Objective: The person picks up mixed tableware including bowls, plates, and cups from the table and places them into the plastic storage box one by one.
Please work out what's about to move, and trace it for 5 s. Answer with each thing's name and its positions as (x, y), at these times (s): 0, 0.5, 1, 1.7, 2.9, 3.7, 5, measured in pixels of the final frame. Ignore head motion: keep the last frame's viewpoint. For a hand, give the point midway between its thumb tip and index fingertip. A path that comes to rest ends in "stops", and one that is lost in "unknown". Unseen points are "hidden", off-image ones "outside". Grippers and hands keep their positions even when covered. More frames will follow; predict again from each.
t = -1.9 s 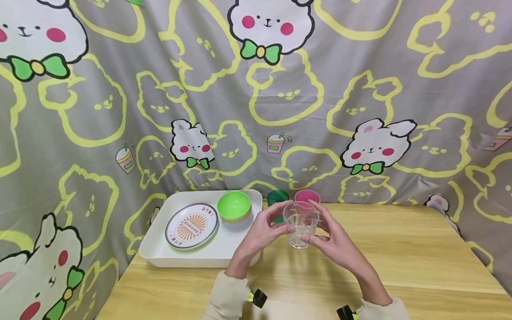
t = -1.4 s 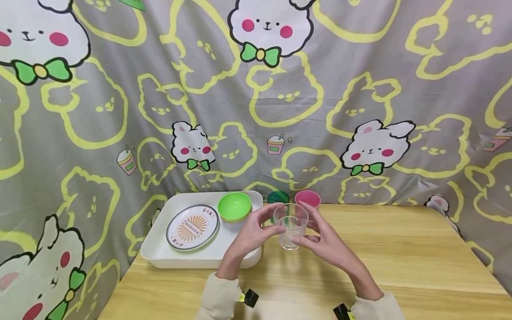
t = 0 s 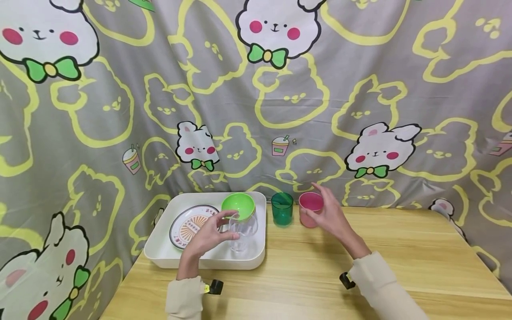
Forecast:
clear plastic cup: (242, 232) (240, 239) (239, 240) (237, 242) (242, 250) stops
pink plastic cup: (310, 208) (310, 208) (311, 209) (312, 212) (309, 209) (291, 219) (267, 222)
left hand: (238, 225) (235, 233) (232, 237) (231, 228) (258, 205) (275, 212) (261, 214)
right hand: (309, 199) (314, 202) (317, 204) (319, 207) (314, 204) (295, 213) (287, 215)

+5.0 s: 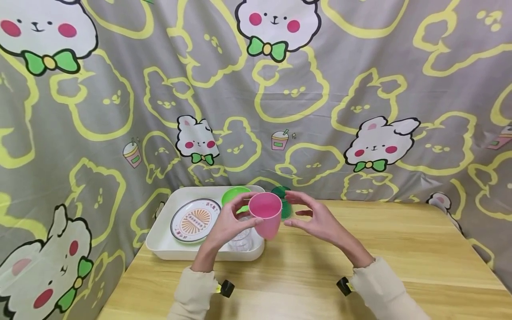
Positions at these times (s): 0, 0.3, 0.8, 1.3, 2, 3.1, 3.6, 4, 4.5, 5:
pink plastic cup: (266, 214) (252, 209) (238, 208) (235, 217) (236, 221) (239, 225) (237, 232) stops
translucent green cup: (282, 201) (282, 201) (282, 201) (282, 201) (282, 201) (286, 204) (301, 211) (314, 210) (318, 206) (317, 204)
left hand: (260, 207) (246, 202) (231, 205) (228, 215) (228, 220) (229, 213) (245, 197) (256, 194) (265, 193) (281, 195)
right hand: (286, 209) (289, 204) (294, 199) (293, 197) (287, 199) (288, 200) (302, 204) (315, 202) (322, 198) (323, 199)

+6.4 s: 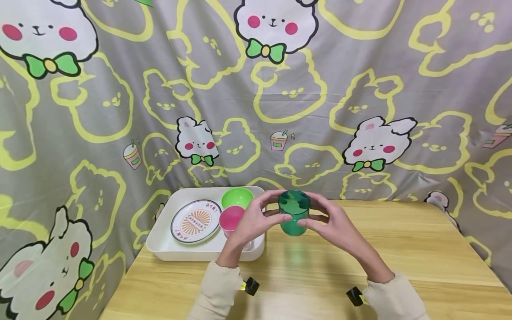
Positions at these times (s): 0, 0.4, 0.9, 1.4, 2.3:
translucent green cup: (294, 212) (278, 207) (246, 202) (228, 206) (231, 216)
left hand: (290, 205) (274, 200) (239, 195) (220, 199) (224, 216)
right hand: (300, 209) (300, 209) (316, 213) (324, 218) (337, 225)

